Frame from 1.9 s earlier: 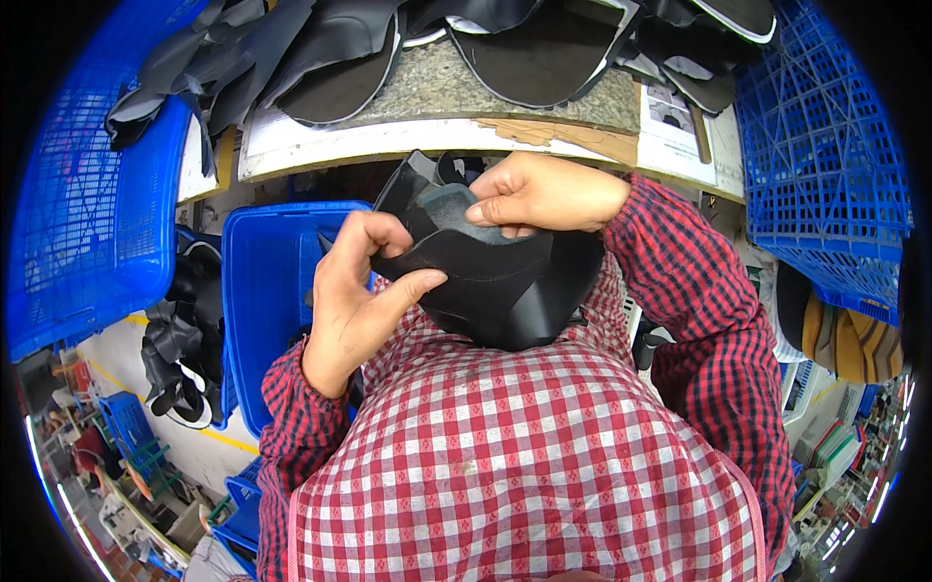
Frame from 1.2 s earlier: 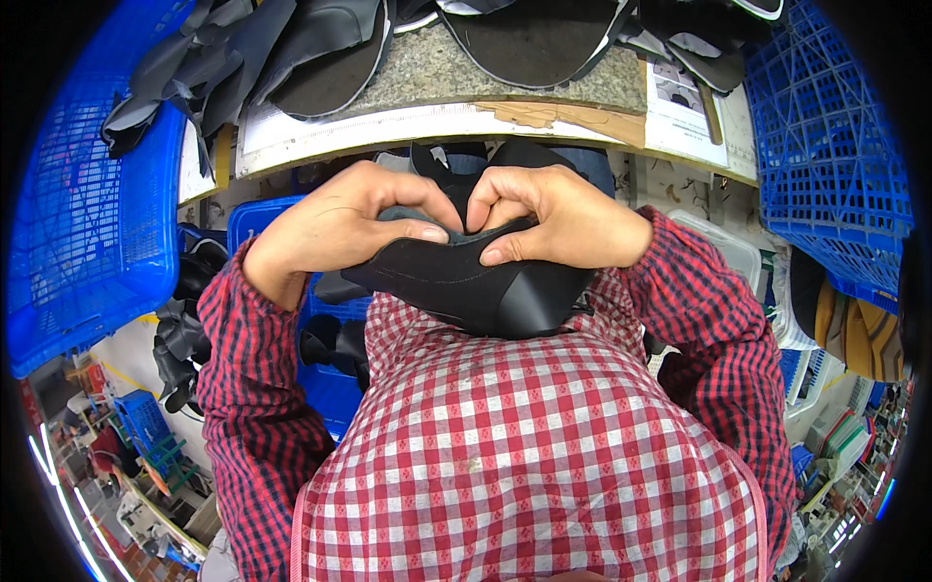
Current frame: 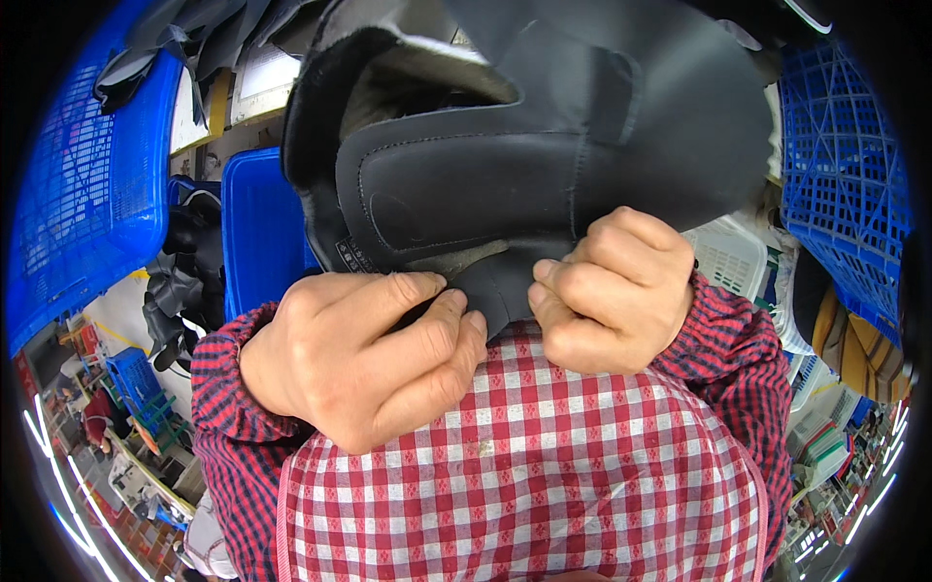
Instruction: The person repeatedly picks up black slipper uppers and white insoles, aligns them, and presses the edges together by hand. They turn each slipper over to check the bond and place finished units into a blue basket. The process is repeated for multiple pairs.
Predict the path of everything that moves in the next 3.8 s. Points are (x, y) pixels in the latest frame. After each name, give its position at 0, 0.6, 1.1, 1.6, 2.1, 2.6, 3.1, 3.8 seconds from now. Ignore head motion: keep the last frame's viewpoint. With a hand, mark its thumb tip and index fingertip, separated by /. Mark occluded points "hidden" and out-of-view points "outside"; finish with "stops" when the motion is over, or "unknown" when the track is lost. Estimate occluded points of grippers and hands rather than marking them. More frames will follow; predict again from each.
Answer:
black shoe upper with gray lining: (502, 167) (516, 210) (521, 211) (512, 203) (509, 214) (487, 234) (496, 234) (520, 222)
left hand: (462, 323)/(461, 318) (476, 182)/(468, 187) (479, 161)/(474, 172) (449, 155)/(434, 119) (452, 161)/(419, 114) (439, 186)/(416, 132) (458, 178)/(451, 159) (485, 189)/(479, 154)
right hand: (542, 289)/(565, 307) (510, 217)/(505, 191) (521, 212)/(508, 190) (508, 176)/(503, 167) (487, 191)/(488, 158) (458, 204)/(486, 174) (463, 210)/(475, 177) (500, 205)/(528, 176)

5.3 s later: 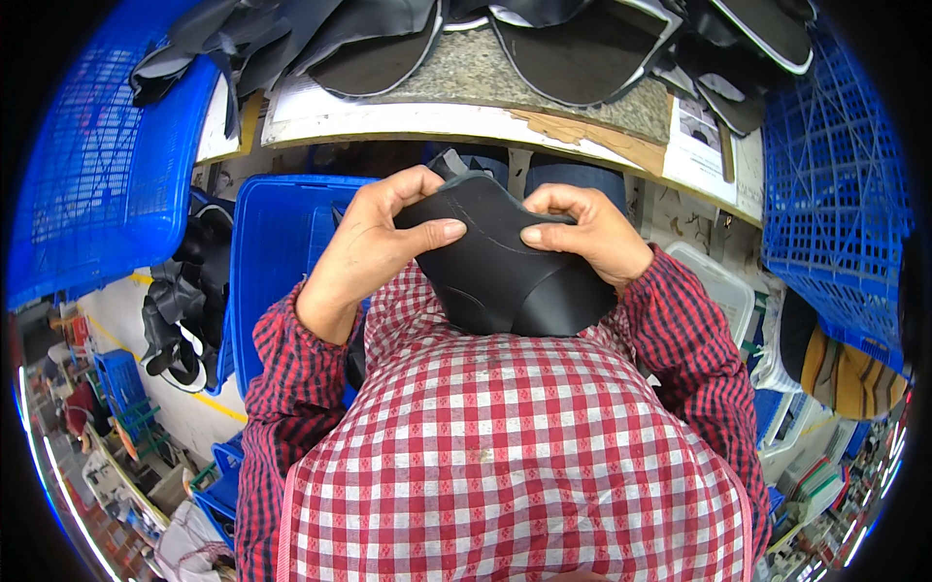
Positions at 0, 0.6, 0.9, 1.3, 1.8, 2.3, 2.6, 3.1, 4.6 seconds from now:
black shoe upper with gray lining: (502, 262) (501, 265) (510, 261) (469, 210) (506, 274) (495, 296) (511, 283) (601, 328) (450, 332)
left hand: (466, 234)/(457, 212) (462, 225)/(457, 210) (468, 228)/(461, 213) (457, 319)/(454, 298) (477, 306)/(469, 287) (481, 281)/(462, 259) (490, 263)/(477, 241) (566, 296)/(547, 271) (432, 348)/(423, 312)
right hand: (522, 238)/(515, 226) (494, 238)/(501, 227) (504, 238)/(504, 218) (528, 306)/(518, 274) (522, 317)/(537, 299) (497, 238)/(490, 247) (534, 246)/(543, 245) (609, 281)/(620, 261) (486, 342)/(504, 309)

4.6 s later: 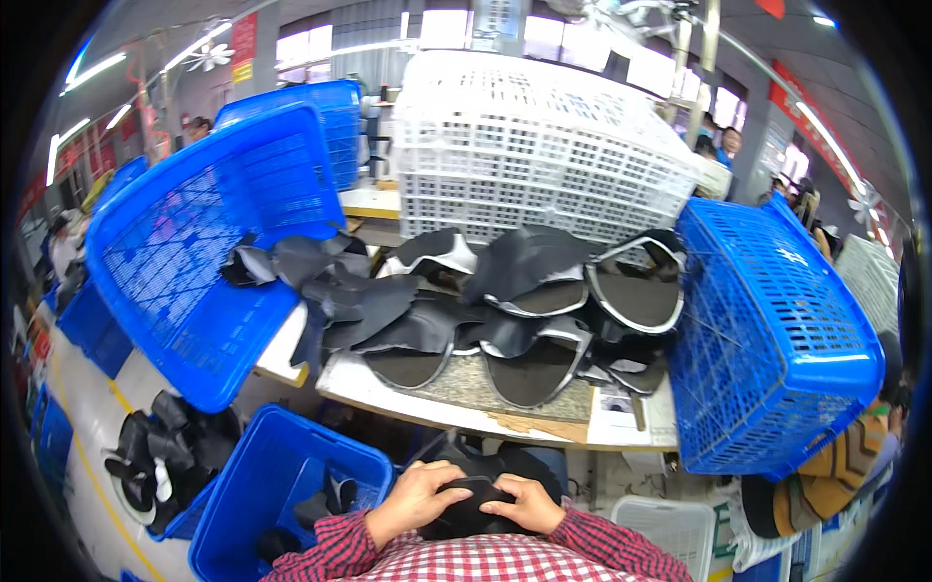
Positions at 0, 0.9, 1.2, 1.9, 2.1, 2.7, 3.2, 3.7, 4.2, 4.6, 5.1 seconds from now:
black shoe upper with gray lining: (475, 498) (425, 452) (442, 459) (537, 461) (540, 466) (491, 476) (488, 476) (473, 465) (466, 462) (495, 461) (534, 445)
left hand: (473, 493)/(468, 483) (389, 365)/(390, 382) (440, 401)/(443, 416) (517, 469)/(523, 442) (532, 470)/(539, 444) (478, 509)/(492, 475) (459, 476)/(460, 470) (486, 474)/(494, 455) (444, 491)/(449, 480) (466, 491)/(480, 473) (541, 456)/(541, 452)
right hand: (488, 507)/(496, 496) (579, 396)/(573, 397) (518, 453)/(510, 421) (543, 450)/(543, 431) (550, 454)/(546, 431) (526, 472)/(527, 446) (526, 482)/(530, 457) (515, 483)/(518, 460) (513, 485)/(508, 472) (523, 479)/(525, 470) (554, 460)/(556, 448)

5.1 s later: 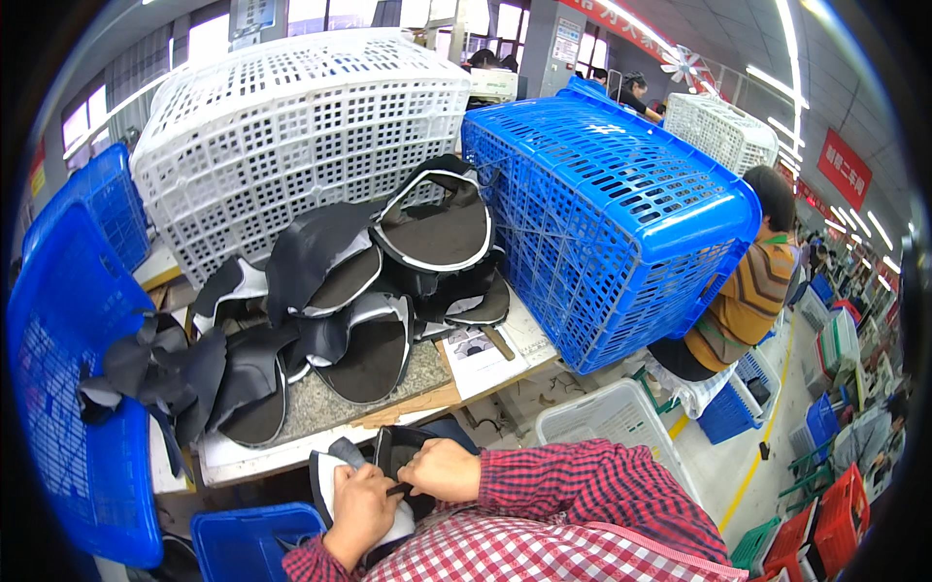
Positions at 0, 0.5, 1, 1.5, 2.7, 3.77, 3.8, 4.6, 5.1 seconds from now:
black shoe upper with gray lining: (386, 487) (406, 462) (444, 467) (414, 459) (366, 488) (367, 533) (367, 534) (375, 542) (375, 540)
left hand: (400, 497)/(397, 493) (393, 485)/(385, 457) (423, 442)/(413, 433) (409, 463)/(399, 452) (348, 491)/(339, 477) (355, 521)/(357, 513) stops
right hand: (420, 491)/(414, 475) (429, 479)/(426, 465) (429, 459)/(427, 456) (425, 477)/(422, 470) (377, 494)/(368, 480) (388, 524)/(382, 514) (387, 525)/(382, 515) (380, 524)/(381, 506) (379, 521)/(383, 504)

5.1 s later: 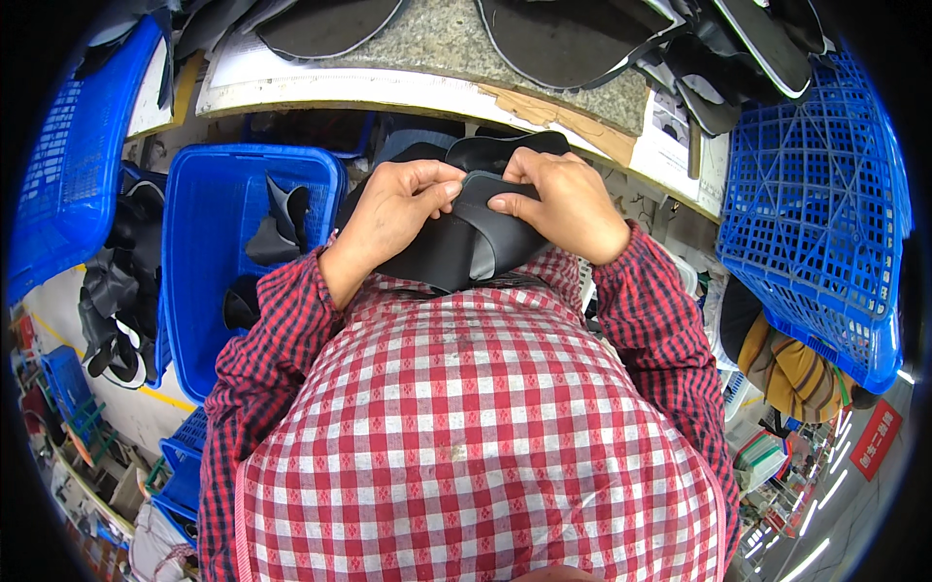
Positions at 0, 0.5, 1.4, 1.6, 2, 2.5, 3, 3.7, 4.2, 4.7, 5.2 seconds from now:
black shoe upper with gray lining: (463, 230) (447, 228) (452, 230) (456, 230) (447, 222) (463, 216) (462, 213) (459, 225) (453, 220) (594, 191) (592, 176)
left hand: (458, 189)/(465, 183) (414, 209)/(418, 201) (461, 219)/(460, 210) (465, 212)/(466, 199) (458, 171)/(468, 170) (473, 159)/(486, 152) (487, 172)/(495, 167) (460, 222)/(455, 213) (461, 211)/(461, 200) (603, 145)/(602, 134) (620, 114)/(605, 124)
right hand: (495, 205)/(519, 183) (500, 212)/(515, 169) (491, 206)/(505, 160) (494, 204)/(511, 162) (510, 184)/(528, 167) (518, 181)/(536, 144) (518, 178)/(531, 167) (506, 205)/(511, 178) (504, 197)/(512, 169) (608, 176)/(610, 154) (601, 168)/(611, 141)

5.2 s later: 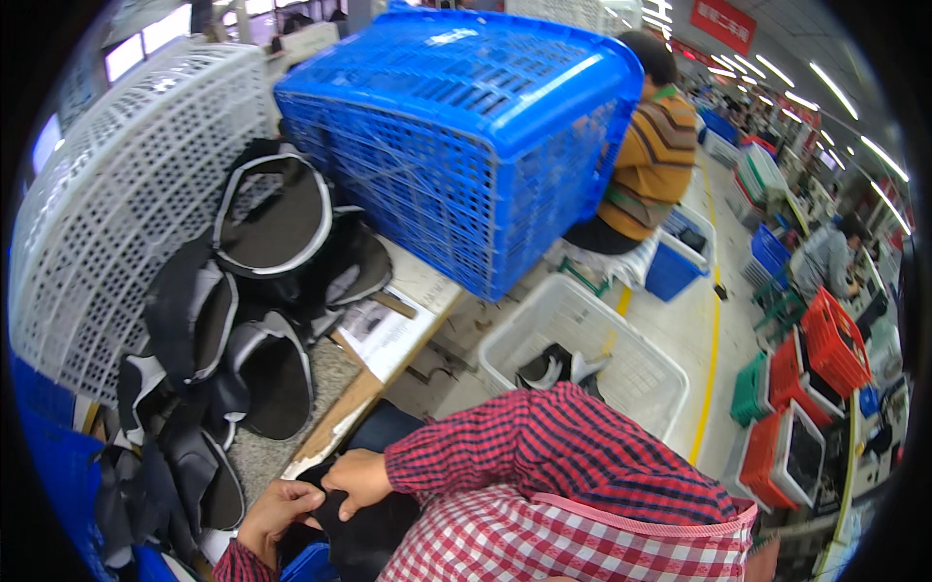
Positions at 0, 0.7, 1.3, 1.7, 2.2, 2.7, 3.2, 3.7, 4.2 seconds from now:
black shoe upper with gray lining: (354, 524) (342, 540) (350, 534) (348, 555) outside stops
left hand: (319, 494)/(326, 500) (310, 511)/(319, 515) (326, 515)/(320, 509) (342, 562)/(336, 554) (354, 578)/(348, 573) outside outside (345, 576)/(333, 559) (353, 574)/(348, 566)
right hand: (350, 518)/(341, 492) (325, 530)/(328, 508) (333, 519)/(333, 500) (338, 530)/(333, 513) (350, 559)/(348, 546) (352, 551)/(350, 537) stops

